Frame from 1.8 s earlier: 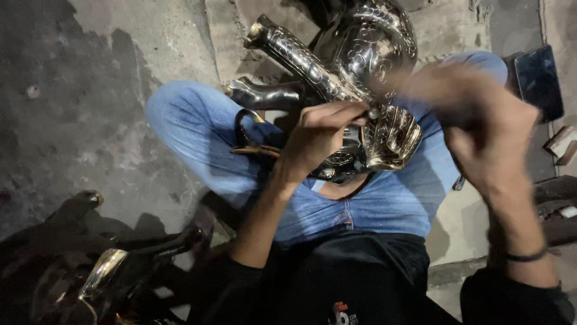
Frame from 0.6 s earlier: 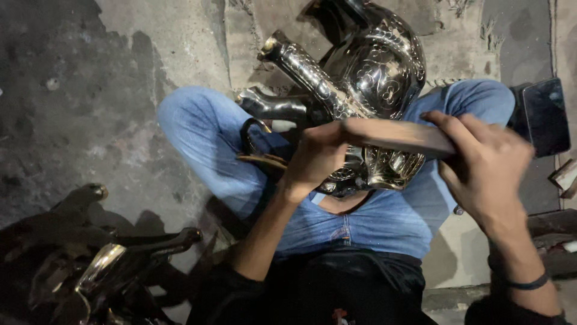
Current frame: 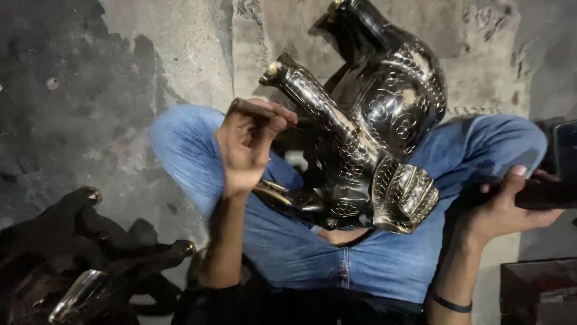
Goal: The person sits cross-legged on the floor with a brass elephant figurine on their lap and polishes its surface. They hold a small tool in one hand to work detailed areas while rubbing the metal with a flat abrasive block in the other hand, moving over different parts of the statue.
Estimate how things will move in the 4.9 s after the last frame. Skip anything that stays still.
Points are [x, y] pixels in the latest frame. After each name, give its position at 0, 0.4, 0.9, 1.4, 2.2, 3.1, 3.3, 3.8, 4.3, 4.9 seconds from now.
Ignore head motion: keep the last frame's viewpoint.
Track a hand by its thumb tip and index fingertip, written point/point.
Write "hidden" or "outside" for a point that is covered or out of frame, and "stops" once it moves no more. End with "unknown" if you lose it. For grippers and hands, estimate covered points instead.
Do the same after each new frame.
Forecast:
small metal chisel: [263, 112] [256, 115] [253, 123] [254, 120] [257, 109] [264, 105] [267, 105] [268, 105] [263, 97] [394, 99]
flat dark wooden block: [545, 196] [534, 194] [524, 202] [524, 200] [532, 187] [527, 183] [525, 183] [528, 184] [529, 184] [532, 180]
left hand: [284, 120]/[274, 109] [278, 122]/[265, 112] [276, 129]/[263, 117] [277, 128]/[263, 115] [277, 115]/[264, 104] [283, 113]/[270, 101] [287, 114]/[273, 100] [289, 116]/[278, 100] [289, 106]/[282, 99] [398, 124]/[415, 74]
right hand: [517, 169]/[553, 181] [509, 169]/[537, 177] [503, 178]/[528, 187] [503, 177]/[525, 186] [504, 166]/[548, 176] [507, 159]/[530, 166] [508, 156]/[531, 164] [511, 161]/[524, 167] [506, 165]/[526, 170] [501, 163]/[536, 166]

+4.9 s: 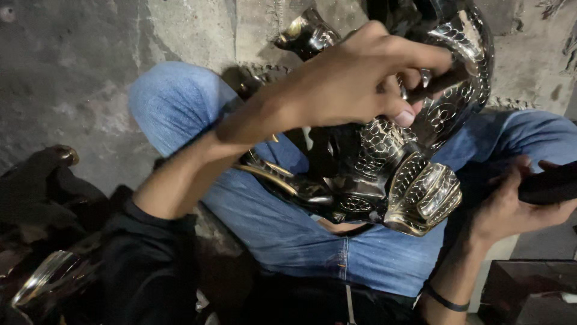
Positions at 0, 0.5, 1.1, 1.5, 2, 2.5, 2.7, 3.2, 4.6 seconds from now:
small metal chisel: [435, 85] [453, 113] [452, 124] [452, 130] [456, 120] [449, 118] [450, 128] [397, 59] hidden
flat dark wooden block: [550, 185] [536, 204] [541, 181] [551, 171] [557, 197] [554, 194] [561, 201] [563, 171] [362, 84]
left hand: [431, 116]/[470, 57] [414, 127]/[471, 92] [411, 131]/[468, 104] [412, 129]/[474, 113] [411, 130]/[471, 105] [417, 119]/[478, 104] [409, 122]/[463, 107] [391, 96]/[398, 39] [352, 111]/[359, 105]
right hand: [520, 163]/[558, 171] [505, 196]/[542, 173] [483, 196]/[560, 190] [490, 202]/outside [494, 209]/outside [497, 200]/outside [508, 208]/outside [509, 185]/outside [423, 96]/[402, 51]

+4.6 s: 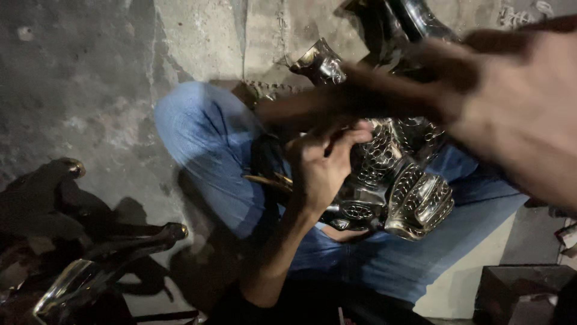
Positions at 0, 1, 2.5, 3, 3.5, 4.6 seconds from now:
small metal chisel: hidden [335, 126] hidden [380, 120] [410, 111] [428, 151]
flat dark wooden block: [361, 102] [329, 93] [370, 106] [526, 53] [516, 126] [514, 217]
left hand: [355, 127]/[361, 122] [354, 133]/[355, 132] [358, 135]/[360, 128] [370, 125]/[385, 112] [401, 119]/[425, 106] [403, 145]/[440, 146]
right hand: [416, 114]/[396, 74] [395, 78]/[339, 61] [444, 119]/[418, 96] [480, 120]/[458, 43] [468, 173]/[522, 145] [427, 211]/[514, 185]

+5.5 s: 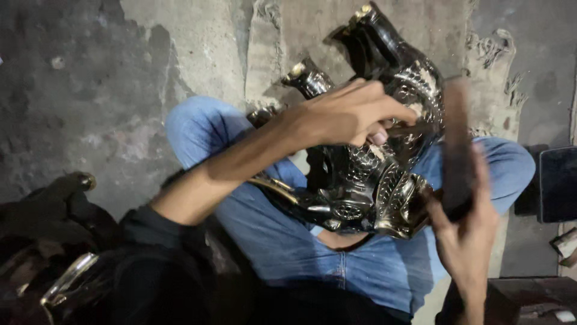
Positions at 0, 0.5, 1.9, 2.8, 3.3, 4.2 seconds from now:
small metal chisel: [403, 131] [392, 116] [380, 126] [337, 114] [347, 118] [350, 117]
flat dark wooden block: [457, 149] [495, 144] [482, 162] [488, 159] [513, 68] [420, 37]
left hand: [381, 129]/[426, 113] [372, 126]/[393, 108] [365, 127]/[390, 125] [354, 119]/[360, 108] [351, 128]/[354, 116] [348, 126]/[351, 111]
right hand: [425, 197]/[475, 155] [453, 156]/[493, 103] [443, 171]/[498, 132] [452, 184]/[496, 166] [465, 113]/[489, 89] [471, 98]/[472, 12]

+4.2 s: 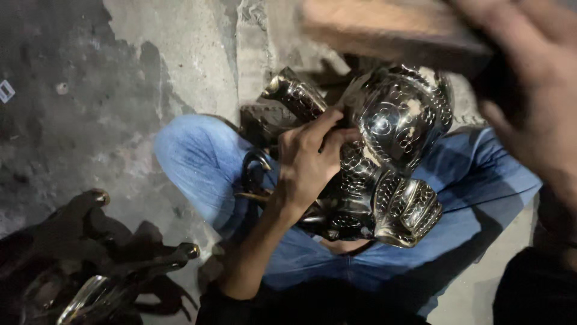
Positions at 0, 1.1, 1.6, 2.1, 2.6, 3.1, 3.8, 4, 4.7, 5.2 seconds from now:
small metal chisel: [343, 120] [367, 110] [390, 125] [402, 124] [402, 118] [391, 98] [372, 97] [361, 99] [346, 123] [350, 117]
flat dark wooden block: [406, 32] [469, 56] [441, 126] [492, 113] [460, 108] [441, 80] [422, 41] [418, 39] [411, 74] [355, 119]
left hand: [342, 129]/[343, 113] [358, 121]/[375, 107] [372, 136]/[399, 117] [380, 139]/[396, 127] [381, 128]/[412, 109] [376, 116]/[392, 80] [364, 114]/[374, 90] [360, 114]/[359, 96] [346, 130]/[345, 125] [347, 136]/[347, 128]
right hand: [472, 93]/[460, 1] [451, 130]/[463, 74] [437, 173]/[460, 122] [456, 156]/[489, 138] [448, 151]/[477, 107] [457, 118]/[475, 55] [458, 91]/[455, 30] [472, 100]/[438, 35] [488, 121]/[474, 47] [471, 129]/[433, 94]

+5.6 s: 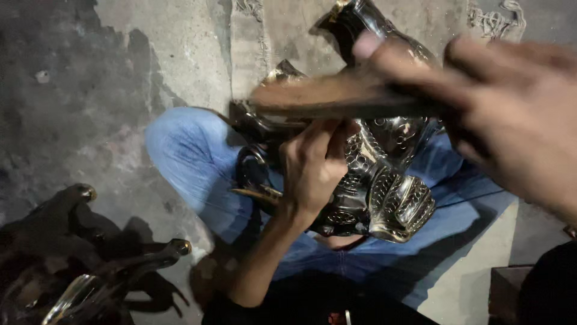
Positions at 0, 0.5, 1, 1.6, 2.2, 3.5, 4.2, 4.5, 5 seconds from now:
small metal chisel: [349, 107] [353, 101] [369, 98] [376, 88] [394, 101] [384, 83] [369, 83] [364, 85] [336, 104]
flat dark wooden block: [352, 97] [381, 56] [440, 66] [491, 126] [521, 110] [481, 39] [500, 30] [397, 47] [401, 50]
left hand: [346, 126]/[349, 107] [347, 117]/[352, 95] [358, 116]/[367, 88] [381, 105]/[390, 91] [378, 120]/[395, 100] [373, 104]/[384, 67] [364, 99]/[368, 79] [367, 102]/[359, 94] [349, 118]/[346, 101]
right hand: [464, 129]/[401, 67] [472, 99]/[435, 59] [473, 113]/[469, 43] [470, 170]/[505, 129] [472, 160]/[487, 152] [455, 88]/[491, 18] [449, 64]/[489, 9] [449, 81]/[434, 23] [465, 85]/[436, 24]

